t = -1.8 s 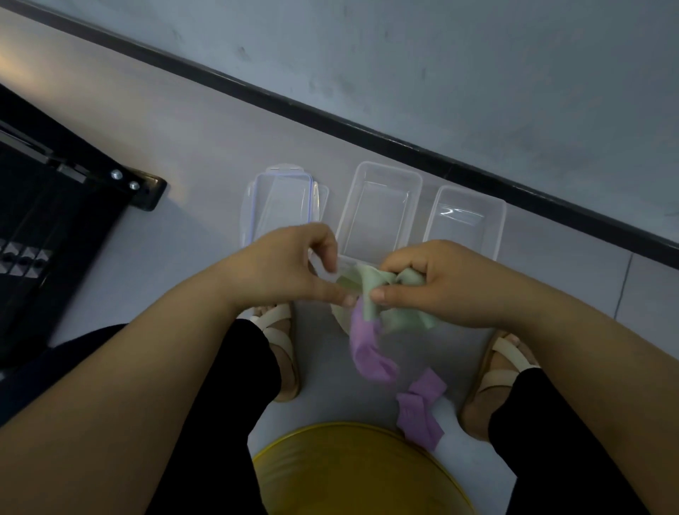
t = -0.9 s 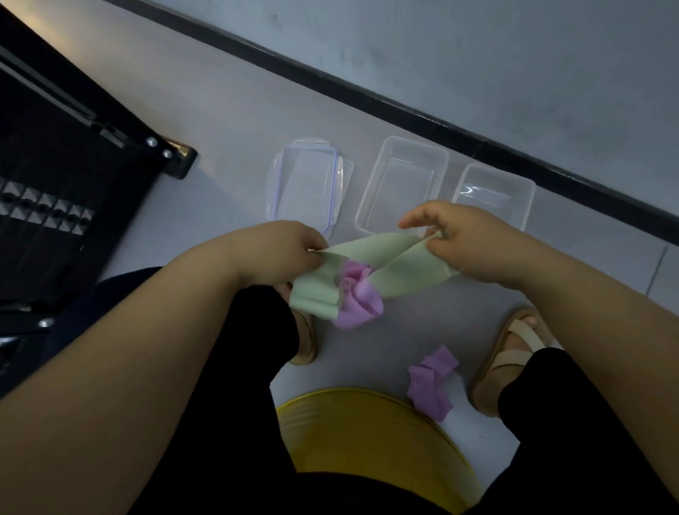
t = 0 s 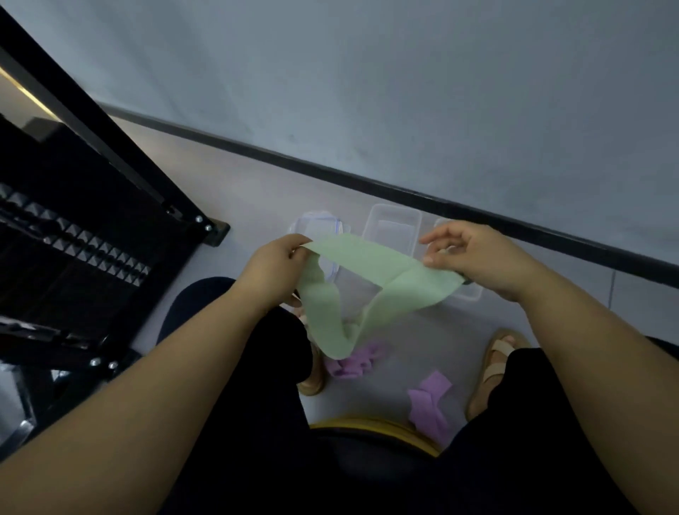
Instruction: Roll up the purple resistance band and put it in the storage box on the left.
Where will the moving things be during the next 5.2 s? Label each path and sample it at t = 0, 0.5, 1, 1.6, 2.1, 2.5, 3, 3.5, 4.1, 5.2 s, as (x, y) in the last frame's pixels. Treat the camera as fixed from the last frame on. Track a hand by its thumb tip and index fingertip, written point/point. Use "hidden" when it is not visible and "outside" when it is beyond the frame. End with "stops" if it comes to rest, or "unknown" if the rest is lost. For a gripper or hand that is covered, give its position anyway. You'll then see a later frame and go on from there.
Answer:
light green resistance band: (373, 282) (405, 207) (448, 186) (449, 144) (423, 151) (430, 142) (428, 152) (426, 154) (422, 148) (428, 158)
left hand: (304, 245)/(319, 248) (320, 173)/(334, 172) (426, 165)/(436, 143) (460, 160)/(457, 142) (419, 123)/(433, 125) (428, 127)/(431, 116) (426, 131)/(432, 126) (428, 130)/(433, 127) (427, 137)/(428, 127) (426, 144)/(430, 134)
right hand: (419, 258)/(416, 243) (473, 191)/(472, 176) (435, 148)/(431, 134) (459, 131)/(460, 127) (449, 111)/(437, 120) (440, 120)/(436, 115) (436, 133)/(434, 126) (440, 136)/(432, 125) (434, 124)/(429, 128) (434, 138)/(432, 129)

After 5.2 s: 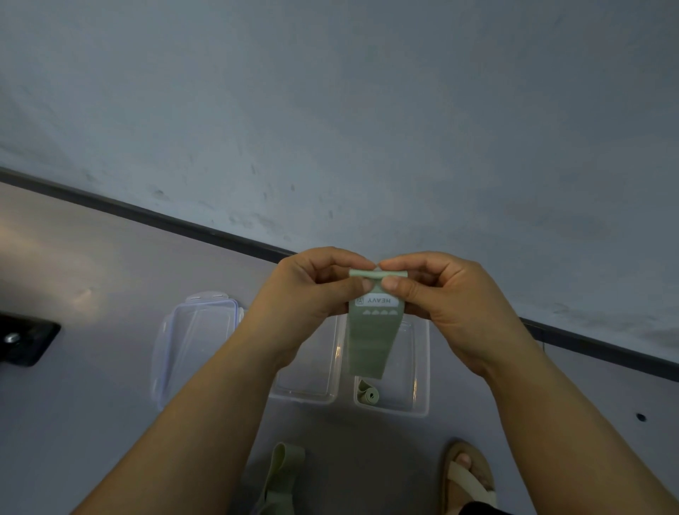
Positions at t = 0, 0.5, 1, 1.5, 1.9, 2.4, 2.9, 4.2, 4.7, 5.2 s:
light green resistance band: (376, 315) (377, 305) (375, 314) (376, 308) (377, 308) (372, 310) (379, 298) (372, 366) (368, 347) (377, 289)
left hand: (369, 285)/(376, 272) (379, 287)/(388, 272) (376, 284)/(377, 268) (374, 282)/(376, 266) (380, 279)/(379, 268) (375, 285)/(378, 266) (381, 284)/(375, 257) (379, 352)/(402, 350) (386, 325)/(392, 323) (376, 275)/(378, 261)
right hand: (383, 280)/(378, 266) (387, 280)/(385, 263) (379, 290)/(378, 265) (385, 272)/(381, 267) (387, 275)/(384, 262) (379, 284)/(383, 259) (391, 277)/(384, 261) (394, 398)/(358, 329) (383, 370)/(356, 296) (400, 273)/(382, 262)

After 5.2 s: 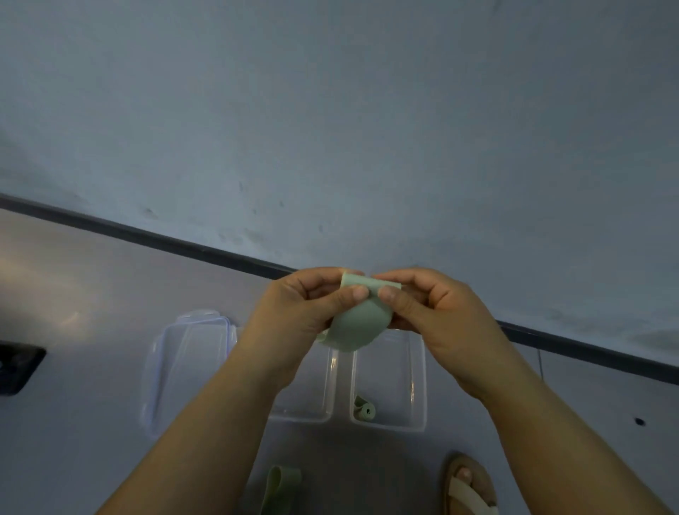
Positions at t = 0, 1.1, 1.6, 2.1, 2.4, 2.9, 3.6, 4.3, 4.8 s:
light green resistance band: (365, 308) (367, 315) (368, 311) (366, 306) (367, 312) (357, 329) (372, 358) (373, 348) (376, 346)
left hand: (364, 294)/(366, 279) (367, 301)/(363, 272) (366, 288)/(368, 276) (360, 296)/(365, 269) (364, 294)/(368, 263) (363, 309)/(380, 310) (379, 352)/(395, 351) (392, 373)/(409, 373) (390, 349)/(408, 367)
right hand: (386, 292)/(369, 280) (388, 293)/(376, 274) (390, 299)/(386, 272) (390, 290)/(376, 272) (391, 292)/(382, 270) (368, 366)/(356, 278) (392, 406)/(361, 308) (411, 390)/(368, 299) (423, 380)/(376, 290)

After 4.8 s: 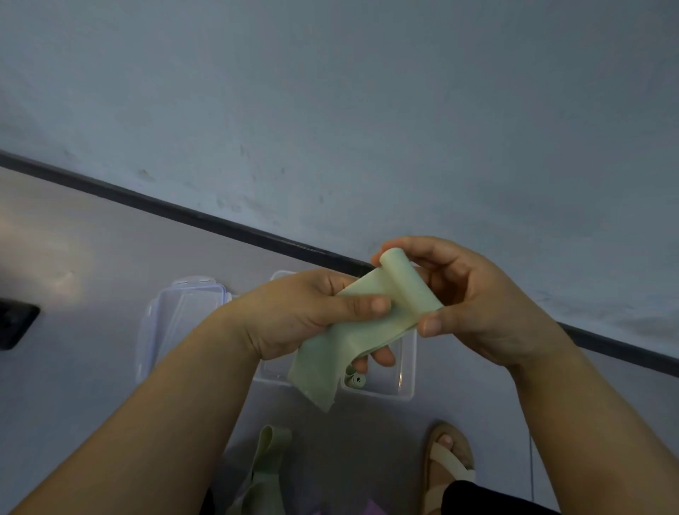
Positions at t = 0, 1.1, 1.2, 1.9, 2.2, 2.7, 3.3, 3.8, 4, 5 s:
light green resistance band: (377, 303) (366, 321) (367, 321) (368, 320) (359, 273) (368, 267) (377, 267) (372, 268) (370, 265) (353, 303)
left hand: (391, 306)/(406, 326) (392, 314)/(382, 326) (392, 316)/(387, 323) (393, 300)/(388, 309) (379, 251)/(382, 262) (365, 245)/(366, 233) (372, 259)/(371, 227) (369, 247)/(371, 233) (368, 254)/(368, 229) (375, 279)/(379, 283)
right hand: (423, 332)/(380, 249) (376, 364)/(350, 273) (382, 362)/(353, 268) (379, 347)/(358, 268) (393, 274)/(381, 239) (379, 251)/(367, 233) (401, 237)/(383, 219) (383, 251)/(383, 226) (386, 247)/(382, 221) (370, 336)/(354, 241)

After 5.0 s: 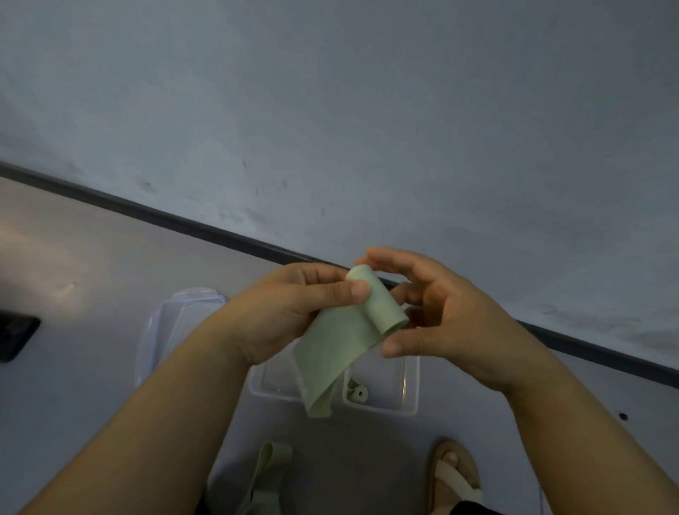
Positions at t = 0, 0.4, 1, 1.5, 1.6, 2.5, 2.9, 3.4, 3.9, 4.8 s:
light green resistance band: (355, 322) (358, 344) (374, 343) (367, 349) (368, 350) (369, 341) (369, 290) (379, 293) stops
left hand: (378, 298)/(383, 301) (383, 322)/(387, 329) (370, 350)/(397, 340) (367, 339)/(394, 338) (378, 343)/(394, 340) (384, 326)/(383, 334) (376, 273)/(383, 273) (372, 267)/(377, 260) (371, 282)/(370, 253) (369, 276)/(371, 255)
right hand: (374, 357)/(357, 258) (378, 386)/(346, 293) (391, 388)/(358, 299) (390, 391)/(360, 303) (390, 393)/(362, 307) (375, 384)/(352, 288) (393, 273)/(381, 255) (391, 279)/(384, 257) (396, 267)/(372, 258) (390, 275)/(385, 244)

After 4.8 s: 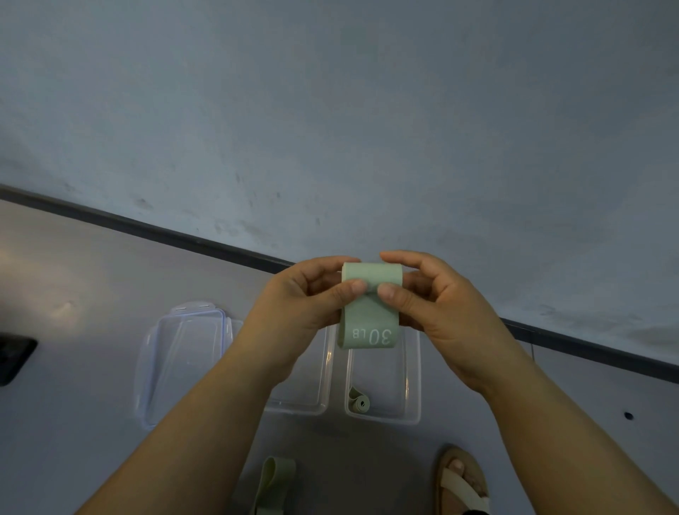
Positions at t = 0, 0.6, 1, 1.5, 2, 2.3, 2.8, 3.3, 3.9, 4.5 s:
light green resistance band: (371, 301) (375, 296) (370, 294) (372, 295) (375, 283) (368, 284) (372, 313) (374, 305) (378, 306) (382, 313)
left hand: (362, 288)/(365, 266) (368, 291)/(370, 274) (361, 291)/(366, 272) (364, 295)/(367, 270) (365, 292)/(363, 271) (360, 286)/(367, 281) (370, 310)/(379, 302) (352, 298)/(358, 298) (361, 288)/(368, 289) (388, 320)/(393, 294)
right hand: (383, 287)/(377, 255) (390, 283)/(380, 259) (376, 296)/(379, 266) (379, 287)/(378, 263) (376, 294)/(384, 265) (358, 306)/(377, 272) (354, 349)/(356, 274) (355, 339)/(366, 276) (359, 330)/(369, 284) (378, 314)/(380, 284)

